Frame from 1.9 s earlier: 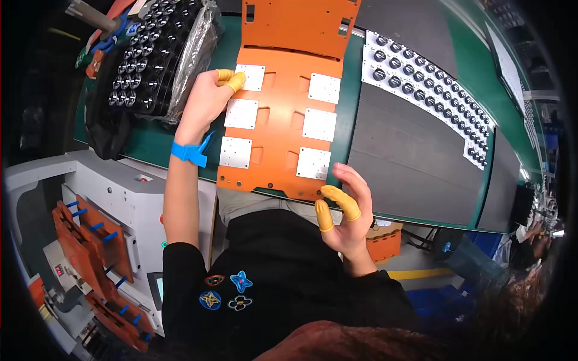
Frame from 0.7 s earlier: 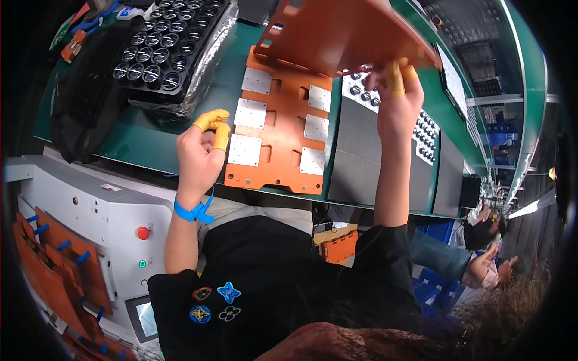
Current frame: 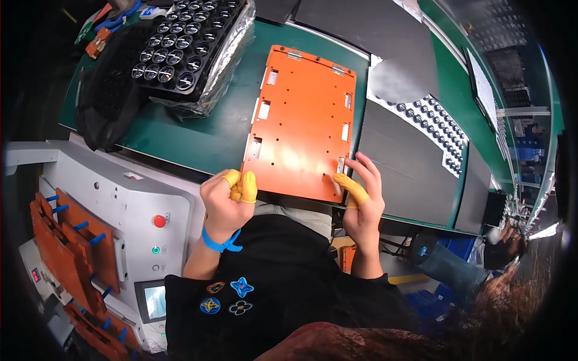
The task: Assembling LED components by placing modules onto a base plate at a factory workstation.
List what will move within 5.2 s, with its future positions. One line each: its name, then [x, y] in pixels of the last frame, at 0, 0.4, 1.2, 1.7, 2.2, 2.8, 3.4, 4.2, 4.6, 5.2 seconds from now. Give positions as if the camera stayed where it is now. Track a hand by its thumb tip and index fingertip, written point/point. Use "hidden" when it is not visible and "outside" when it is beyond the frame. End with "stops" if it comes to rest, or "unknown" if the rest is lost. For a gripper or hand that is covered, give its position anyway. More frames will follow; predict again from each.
left hand: [250, 171]/[234, 190] [240, 158]/[221, 180] [226, 144]/[215, 166] [248, 149]/[241, 158] [146, 253]/[141, 247] [76, 294]/[75, 282] [70, 296]/[66, 284] [74, 300]/[71, 289] [74, 295]/[73, 284] [74, 295]/[74, 285]
right hand: [353, 190]/[338, 174] [423, 300]/[400, 319] [389, 251]/[358, 222] [379, 235]/[378, 188] [349, 226]/[351, 200] [348, 208]/[346, 194] [343, 196]/[339, 184] [340, 197]/[335, 188] stops

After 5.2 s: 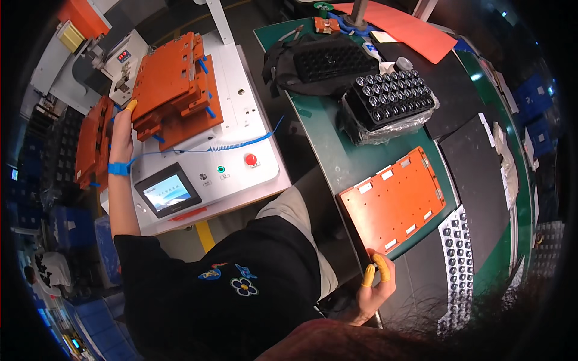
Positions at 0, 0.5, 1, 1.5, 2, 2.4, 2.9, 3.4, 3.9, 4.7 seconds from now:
orange hinged fixture: [166, 76] [161, 80] [160, 77] [152, 81] [152, 83] [151, 82] [152, 81] [154, 84] [158, 73] [257, 134]
left hand: [129, 105]/[137, 103] [122, 109]/[130, 102] [132, 107]/[141, 98] [136, 116]/[140, 107] [134, 118]/[134, 117] [133, 118]/[137, 109] [133, 117]/[133, 102] [134, 123]/[137, 116] [140, 119]/[135, 113] [199, 157]/[215, 141]
right hand: [372, 264]/[376, 254] [354, 251]/[362, 241] [176, 110]/[168, 90] [173, 79]/[155, 71] [171, 83]/[160, 73] [167, 77]/[156, 68] [166, 79]/[163, 69] [169, 94]/[170, 79] [171, 79]/[180, 81] [254, 209]/[273, 161]

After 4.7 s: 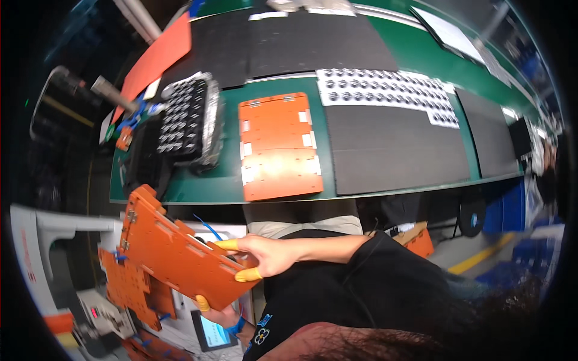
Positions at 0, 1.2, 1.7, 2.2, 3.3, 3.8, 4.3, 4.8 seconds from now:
orange hinged fixture: [279, 144] [257, 146] [259, 142] [191, 199] [123, 300] [128, 293] [121, 294] [127, 293]
orange hinged fixture: [181, 251] [343, 174] [347, 172] [340, 163] [315, 156] stops
left hand: [194, 297]/[188, 278] [233, 172]/[230, 162] [241, 174]/[239, 157] [202, 261]/[187, 233] [132, 332]/[128, 322] [135, 325]/[131, 316] [134, 328]/[126, 322] [129, 318]/[130, 312]
right hand: [239, 279]/[208, 246] [352, 206]/[359, 184] [357, 200]/[365, 182] [358, 185]/[353, 161] [341, 169]/[335, 147] [341, 168]/[335, 148] [339, 171]/[334, 151] [336, 172]/[331, 152]

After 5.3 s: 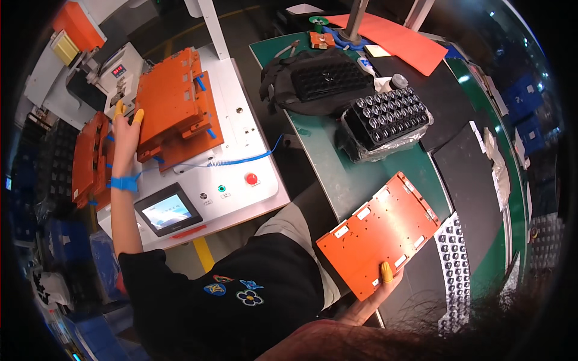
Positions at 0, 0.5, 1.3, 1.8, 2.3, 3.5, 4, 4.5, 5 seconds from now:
orange hinged fixture: [168, 97] [177, 79] stops
orange hinged fixture: [381, 235] [395, 226] [399, 214] [397, 213] [393, 210] [374, 200] [374, 200] [381, 211] [390, 224]
left hand: [138, 113]/[126, 103] [187, 171]/[168, 151] [244, 221]/[240, 208] [239, 216]/[233, 196] [272, 233]/[277, 216] [325, 250]/[329, 248] [340, 244]/[347, 239] [308, 224]/[317, 219] [334, 229]/[347, 196]
right hand: [387, 262]/[397, 250] [401, 248]/[405, 242] [409, 234]/[405, 227] [407, 235]/[404, 227] [402, 236]/[406, 229] [310, 273]/[311, 263] [349, 249]/[365, 234] [355, 251]/[370, 229] [368, 267]/[386, 244]

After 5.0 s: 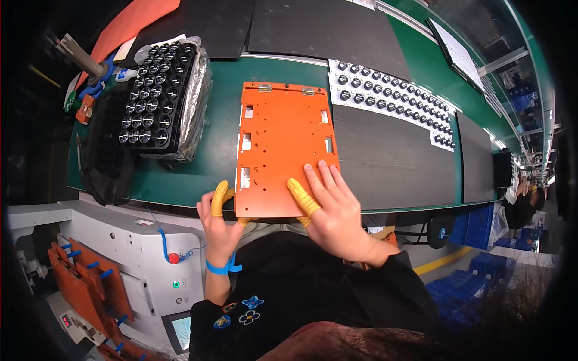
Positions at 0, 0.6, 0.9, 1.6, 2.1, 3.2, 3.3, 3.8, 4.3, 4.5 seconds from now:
white square LED module: hidden [319, 118] [319, 118] [317, 116] [378, 151] [408, 167] [418, 154] [430, 137] stops
left hand: [255, 212]/[226, 184] [263, 209]/[237, 181] [262, 211]/[236, 182] [232, 179]/[222, 158] [225, 166]/[224, 155] [212, 165]/[213, 157] [211, 165]/[213, 157] [205, 166]/[209, 159] [203, 168]/[206, 159] [207, 167]/[212, 159]
right hand: [313, 210]/[296, 181] [329, 70]/[332, 52] [323, 69]/[327, 56] [322, 123]/[327, 112] [383, 157]/[389, 137] [408, 171]/[414, 167] [417, 160]/[425, 154] [428, 139]/[436, 133] stops

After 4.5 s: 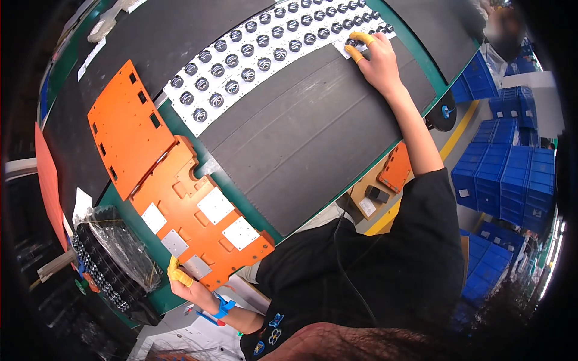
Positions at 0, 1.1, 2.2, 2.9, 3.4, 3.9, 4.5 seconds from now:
white square LED module: [216, 206] [216, 202] [339, 57] [337, 51] [333, 51] stops
left hand: [173, 269]/[173, 254] [183, 257]/[177, 248] [179, 262]/[173, 251] [178, 263]/[174, 252] [179, 263]/[173, 251] [182, 261]/[176, 251] [182, 259]/[178, 249]
right hand: [349, 48]/[354, 36] [233, 192]/[219, 173] [343, 62]/[345, 48] [342, 55]/[344, 41] [358, 55]/[356, 40] [296, 146]/[291, 130] [246, 219]/[249, 207]

